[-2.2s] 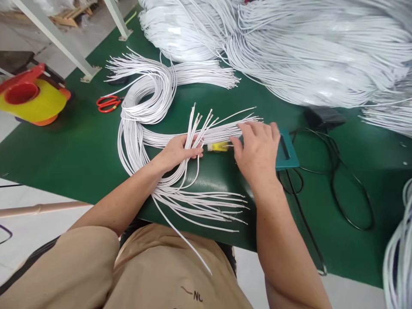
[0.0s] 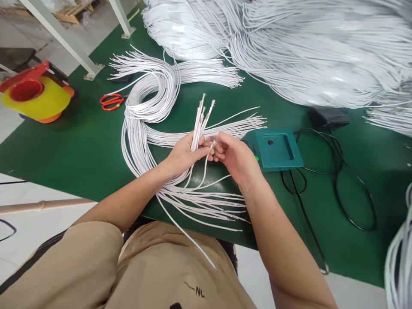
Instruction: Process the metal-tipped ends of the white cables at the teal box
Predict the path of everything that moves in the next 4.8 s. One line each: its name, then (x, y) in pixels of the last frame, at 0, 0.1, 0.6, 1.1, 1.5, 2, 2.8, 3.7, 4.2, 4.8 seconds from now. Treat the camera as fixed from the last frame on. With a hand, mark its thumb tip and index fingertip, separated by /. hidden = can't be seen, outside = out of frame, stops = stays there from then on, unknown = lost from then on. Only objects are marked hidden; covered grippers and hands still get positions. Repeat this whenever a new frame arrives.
left hand: (217, 149)/(202, 145) (218, 152)/(204, 147) (214, 148)/(214, 133) (211, 144)/(210, 136) (212, 149)/(210, 139) (213, 152)/(211, 143) (208, 141)/(207, 141) (215, 150)/(201, 146) (218, 152)/(204, 149) (215, 151)/(202, 146)
right hand: (215, 133)/(224, 151) (216, 131)/(224, 151) (215, 136)/(213, 144) (222, 140)/(220, 141) (235, 146)/(229, 149) (239, 138)/(238, 130) (196, 180)/(201, 188) (213, 137)/(213, 146) (215, 136)/(214, 142) (214, 139)/(212, 140)

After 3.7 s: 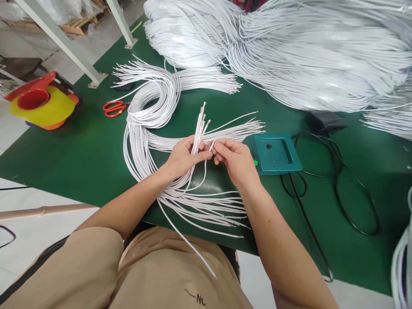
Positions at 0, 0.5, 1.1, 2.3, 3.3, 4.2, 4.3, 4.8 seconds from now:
left hand: (215, 155)/(201, 151) (218, 157)/(204, 154) (215, 156)/(202, 151) (213, 154)/(213, 142) (215, 156)/(212, 146) (211, 158)/(210, 147) stops
right hand: (213, 142)/(213, 151) (214, 142)/(213, 147) (214, 144)/(212, 145) (228, 147)/(225, 144) (219, 146)/(215, 150) (233, 147)/(228, 152) stops

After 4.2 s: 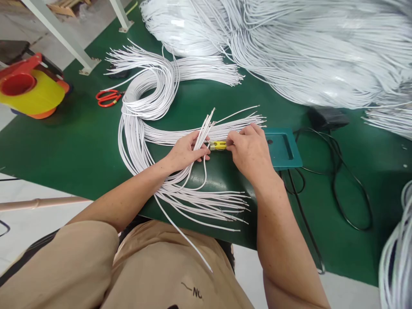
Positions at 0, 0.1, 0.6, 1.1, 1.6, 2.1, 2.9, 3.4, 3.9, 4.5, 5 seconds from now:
left hand: (210, 153)/(209, 140) (210, 153)/(209, 142) (209, 153)/(208, 143) (209, 151)/(205, 143) (208, 149)/(208, 139) (209, 147)/(211, 143) (217, 144)/(206, 143) (219, 145)/(204, 144) (217, 147)/(205, 146) (218, 149)/(220, 135) (213, 149)/(212, 136)
right hand: (233, 141)/(228, 146) (233, 140)/(228, 145) (234, 140)/(227, 144) (246, 135)/(248, 122) (192, 173)/(195, 176) (195, 181)/(201, 189) (220, 133)/(220, 139) (222, 129)/(226, 145) (226, 129)/(227, 149) (222, 139)/(216, 146) (231, 145)/(228, 141)

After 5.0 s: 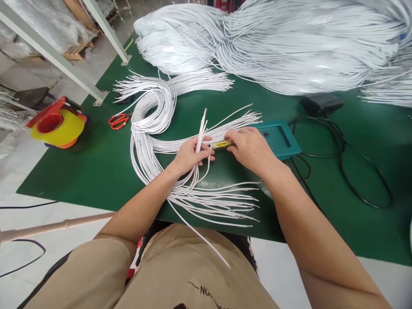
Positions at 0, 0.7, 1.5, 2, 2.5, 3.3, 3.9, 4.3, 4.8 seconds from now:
left hand: (214, 151)/(212, 140) (215, 151)/(212, 141) (214, 152)/(210, 142) (211, 155)/(211, 144) (208, 151)/(207, 140) (216, 155)/(208, 148) (213, 147)/(201, 146) (215, 148)/(201, 147) (214, 149)/(204, 146)
right hand: (231, 145)/(228, 141) (219, 140)/(214, 136) (233, 143)/(228, 146) (232, 142)/(228, 142) (215, 149)/(213, 147) (208, 143)/(213, 142) (212, 139)/(213, 146) (214, 140)/(222, 149) (214, 138)/(222, 149)

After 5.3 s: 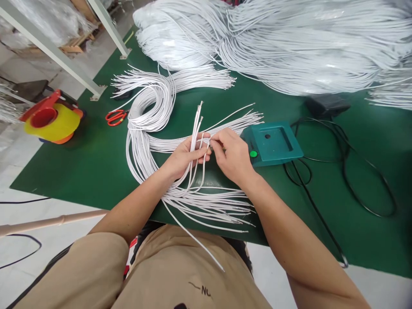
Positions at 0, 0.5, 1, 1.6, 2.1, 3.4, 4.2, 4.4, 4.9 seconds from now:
left hand: (209, 149)/(209, 137) (212, 151)/(210, 141) (211, 153)/(210, 143) (207, 149)/(207, 143) (212, 159)/(208, 147) (215, 153)/(201, 152) (211, 150)/(211, 138) (211, 149)/(208, 139) (212, 153)/(208, 143)
right hand: (214, 139)/(210, 146) (232, 143)/(228, 146) (235, 136)/(232, 129) (197, 177)/(198, 180) (207, 144)/(212, 145) (209, 137)/(216, 150) (213, 141)/(210, 148) (219, 142)/(217, 143) (231, 142)/(227, 146)

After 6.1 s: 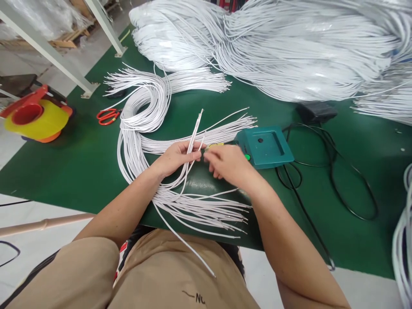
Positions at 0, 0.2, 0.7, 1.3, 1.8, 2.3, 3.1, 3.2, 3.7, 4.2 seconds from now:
left hand: (202, 154)/(205, 148) (207, 162)/(205, 153) (206, 151)/(192, 151) (207, 153)/(192, 153) (204, 152)/(206, 139) (204, 150)/(202, 141) (204, 156)/(202, 146) (204, 156)/(202, 147) (200, 147)/(201, 146) (198, 143)/(203, 144)

